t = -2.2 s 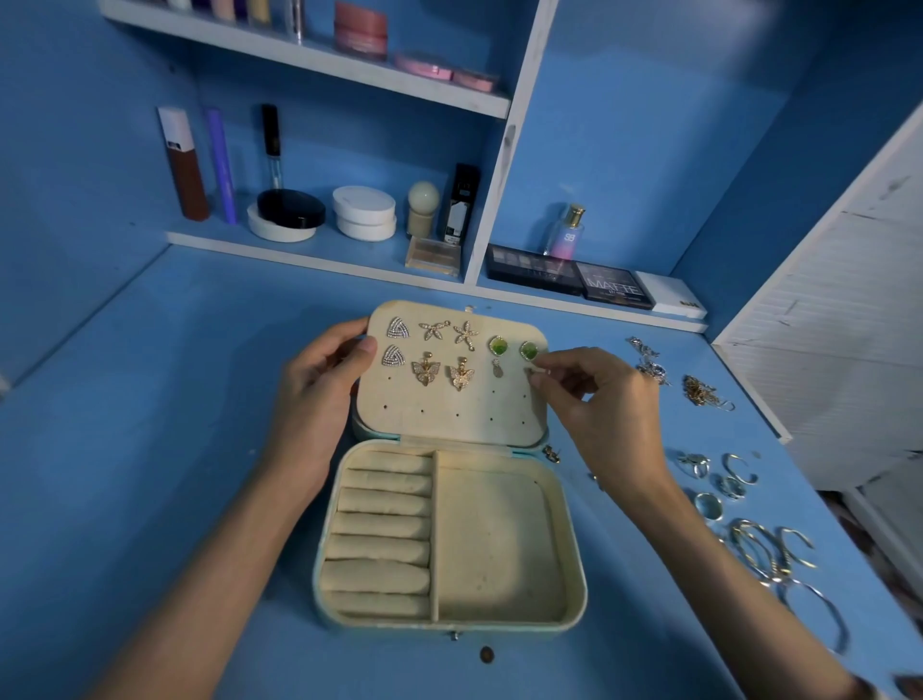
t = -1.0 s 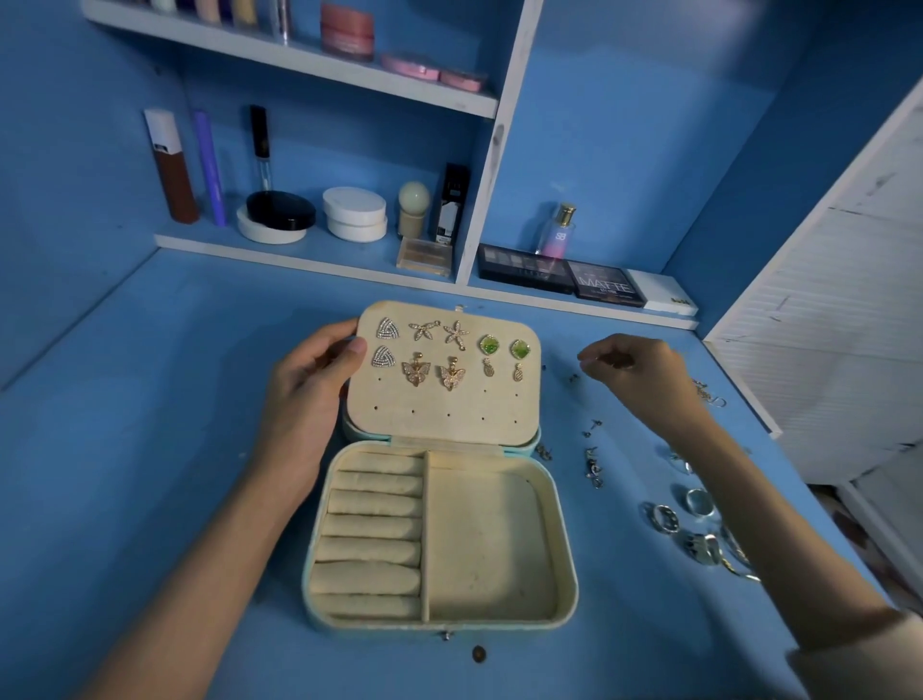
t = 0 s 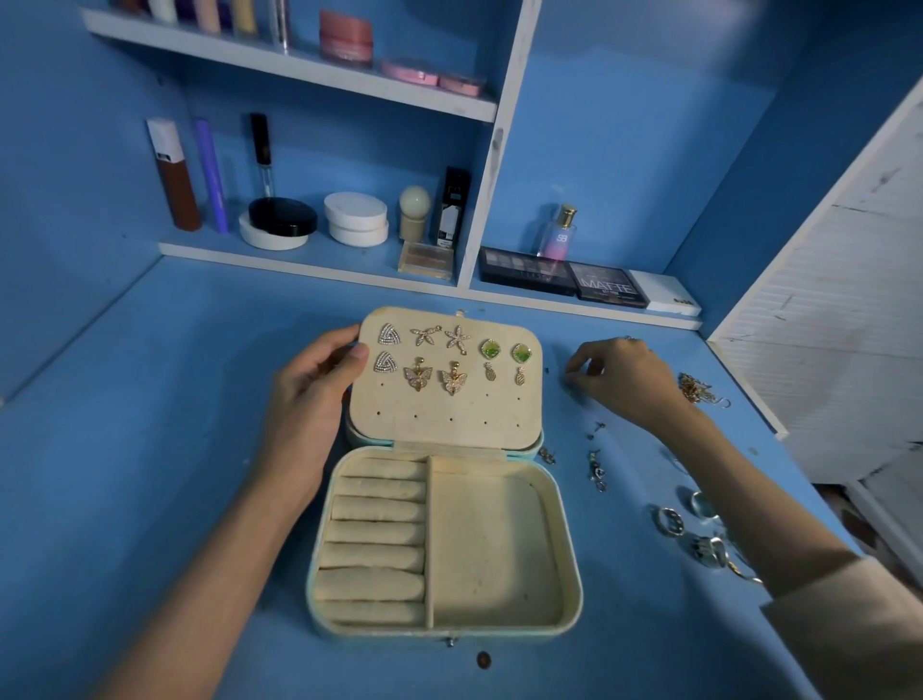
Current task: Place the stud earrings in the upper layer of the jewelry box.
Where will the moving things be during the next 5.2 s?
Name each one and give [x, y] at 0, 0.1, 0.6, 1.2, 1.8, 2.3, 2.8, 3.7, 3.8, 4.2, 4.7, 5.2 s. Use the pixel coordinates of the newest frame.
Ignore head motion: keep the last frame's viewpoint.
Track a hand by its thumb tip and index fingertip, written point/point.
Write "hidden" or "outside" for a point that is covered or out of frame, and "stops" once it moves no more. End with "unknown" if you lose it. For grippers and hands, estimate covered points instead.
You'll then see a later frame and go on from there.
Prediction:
cream perforated earring panel: [447, 378] [447, 379] [447, 379] [446, 378] [447, 376] [450, 373] [457, 382] [464, 468] [465, 470] [463, 473] stops
tiny earring back: hidden hidden hidden [584, 397] [566, 347] hidden hidden [562, 449] [556, 454] [553, 456] [552, 469] [553, 472]
left hand: [363, 346]/[374, 319] [363, 346]/[374, 320] [363, 345]/[374, 320] [363, 348]/[374, 322] [362, 347]/[374, 318] [526, 422]/[527, 381] [550, 425]/[549, 386] [551, 496]/[540, 460] [552, 510]/[538, 464] [548, 506]/[550, 469] [522, 511]/[553, 481] [577, 539]/[561, 482]
right hand: [569, 368]/[566, 368] [572, 367]/[566, 368] [591, 396]/[585, 400] [589, 398]/[583, 400] [573, 338]/[569, 343] [550, 328]/[553, 333] [578, 351]/[580, 358] [566, 435]/[565, 436] [559, 447]/[557, 450] [551, 450]/[548, 456] [549, 471]/[543, 471] [563, 469]/[545, 479]

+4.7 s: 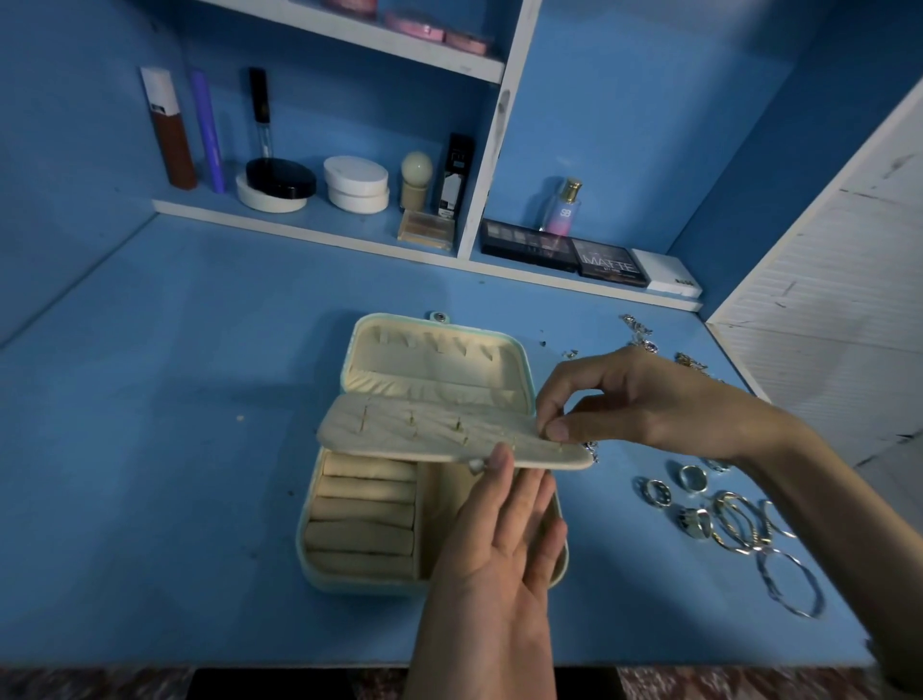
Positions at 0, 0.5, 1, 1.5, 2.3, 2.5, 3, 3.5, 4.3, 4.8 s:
cream perforated earring panel: [454, 432] [453, 431] [457, 423] [461, 361] [447, 345] stops
small heart stud earring: hidden hidden hidden hidden hidden [590, 427] [591, 438] [584, 407] [383, 349] [377, 348]
left hand: [511, 467]/[544, 441] [564, 485]/[552, 441] [617, 564]/[562, 444] [583, 452]/[540, 383] [380, 326]/[381, 283] [377, 327]/[375, 280] [371, 326]/[374, 278] [364, 327]/[375, 278] [362, 333]/[374, 276] [361, 333]/[373, 275]
right hand: [541, 434]/[535, 434] [555, 433]/[537, 442] [577, 426]/[550, 413] [571, 383]/[562, 370] [552, 352]/[534, 334] [587, 374]/[569, 366] [595, 443]/[595, 441] [590, 403]/[589, 404] [390, 348]/[390, 342] [386, 346]/[388, 344]

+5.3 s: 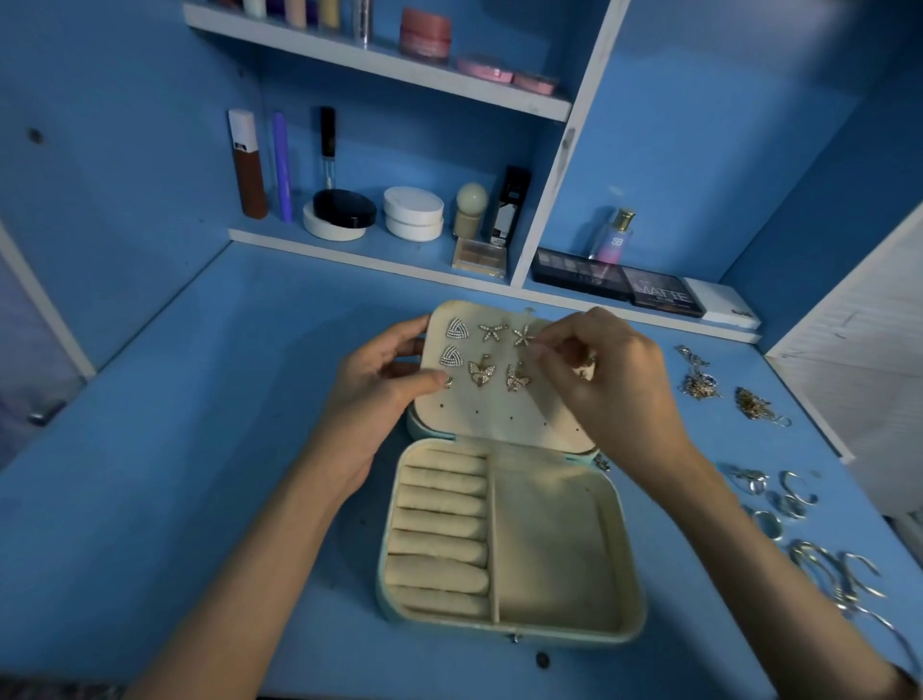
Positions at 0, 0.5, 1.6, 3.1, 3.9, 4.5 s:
cream perforated earring panel: [508, 377] [509, 378] [509, 379] [533, 395] [537, 460] [537, 462]
tiny earring back: hidden [631, 387] [634, 386] [628, 342] [448, 418] [442, 425]
left hand: [446, 375]/[447, 315] [447, 378]/[446, 316] [446, 379]/[444, 316] [465, 398]/[446, 345] [426, 443]/[418, 407] [427, 445]/[417, 404]
right hand: [533, 346]/[532, 353] [655, 379]/[651, 384] [653, 391]/[639, 390] [630, 338]/[627, 346] [450, 416]/[446, 423] [441, 426]/[438, 434]

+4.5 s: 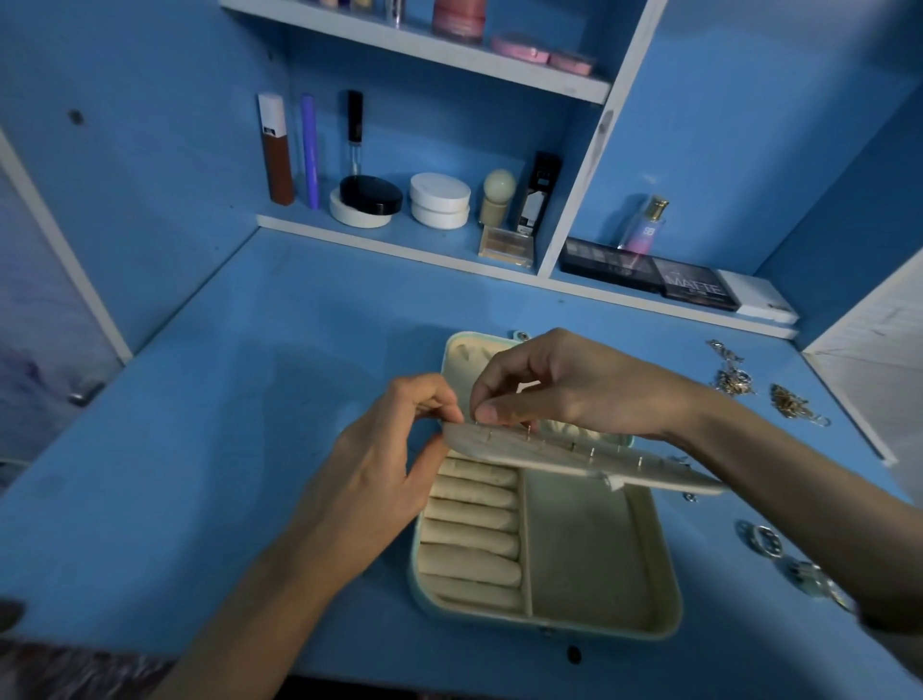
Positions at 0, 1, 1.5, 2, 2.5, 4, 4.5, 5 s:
cream perforated earring panel: [573, 456] [574, 457] [569, 398] [546, 368] stops
small heart stud earring: hidden hidden [686, 464] [686, 464] [686, 464] [543, 397] [513, 380] [511, 378]
left hand: [458, 435]/[451, 394] [457, 429]/[450, 382] [485, 396]/[456, 335] [477, 370]/[472, 314] [472, 369]/[467, 312] [519, 376]/[472, 319] [508, 369]/[470, 319] [510, 368]/[472, 317]
right hand: [474, 417]/[471, 425] [479, 420]/[479, 429] [629, 328]/[599, 349] [683, 349]/[642, 358] [695, 463]/[700, 465] [547, 398]/[537, 389] [516, 378]/[507, 375] [518, 372]/[515, 376]

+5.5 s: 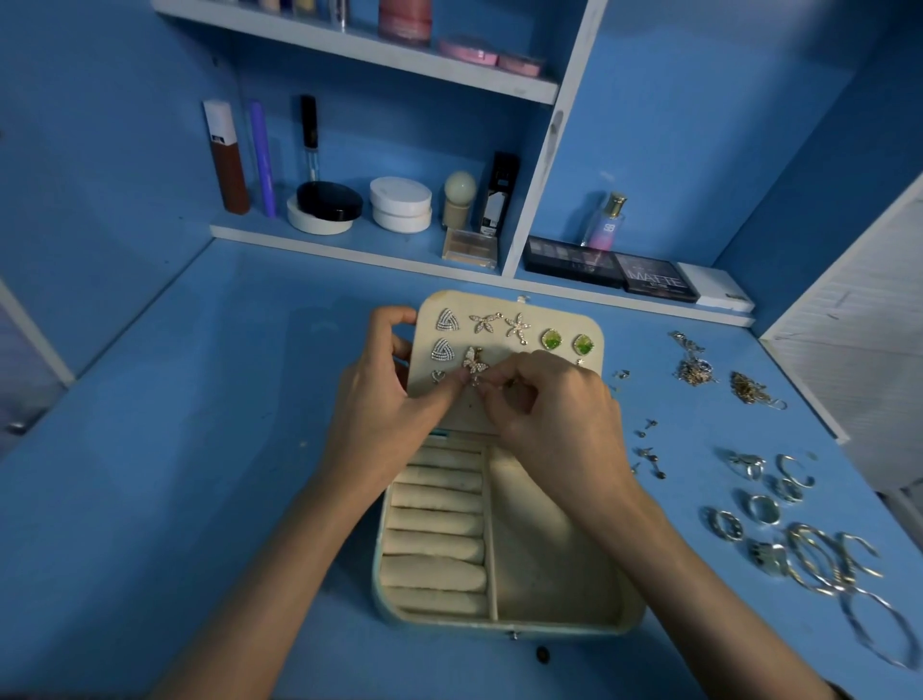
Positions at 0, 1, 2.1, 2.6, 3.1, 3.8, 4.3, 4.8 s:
cream perforated earring panel: [505, 365] [506, 367] [510, 367] [528, 392] [528, 454] [526, 464] stops
tiny earring back: hidden hidden [625, 407] [629, 412] [627, 414] [561, 376] [481, 418] [479, 430]
left hand: [474, 370]/[432, 320] [478, 379]/[434, 330] [477, 384]/[438, 333] [490, 414]/[441, 347] [456, 457]/[429, 378] [434, 445]/[433, 400] [442, 448]/[434, 401] [447, 447]/[436, 398]
right hand: [484, 380]/[477, 379] [654, 383]/[636, 381] [630, 411]/[625, 410] [636, 414]/[637, 413] [630, 415]/[632, 415] [563, 380]/[561, 380] [483, 425]/[475, 428] [482, 430]/[472, 434]

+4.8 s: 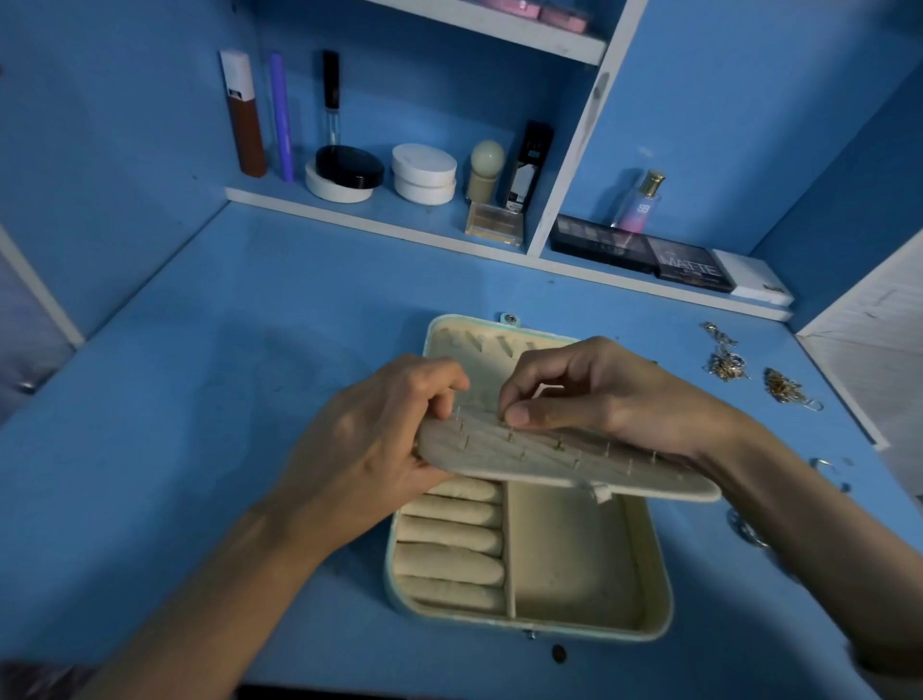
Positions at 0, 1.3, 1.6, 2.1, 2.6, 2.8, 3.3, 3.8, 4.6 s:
cream perforated earring panel: [560, 456] [558, 463] [560, 451] [559, 384] [549, 352] stops
small silver stud earring: hidden hidden hidden hidden [674, 449] [674, 449] [674, 449] [665, 442] [661, 406]
left hand: [468, 433]/[460, 381] [465, 420]/[455, 377] [471, 433]/[463, 358] [510, 403]/[458, 291] [473, 343]/[476, 300] [474, 347]/[483, 303] [476, 351]/[478, 298] [476, 351]/[469, 293] [481, 350]/[467, 290]
right hand: [507, 417]/[496, 421] [505, 425]/[501, 431] [515, 412]/[499, 411] [720, 354]/[629, 395] [678, 367]/[644, 373] [682, 411]/[670, 413] [677, 447]/[678, 441] [664, 438]/[657, 439] [667, 411]/[665, 412]

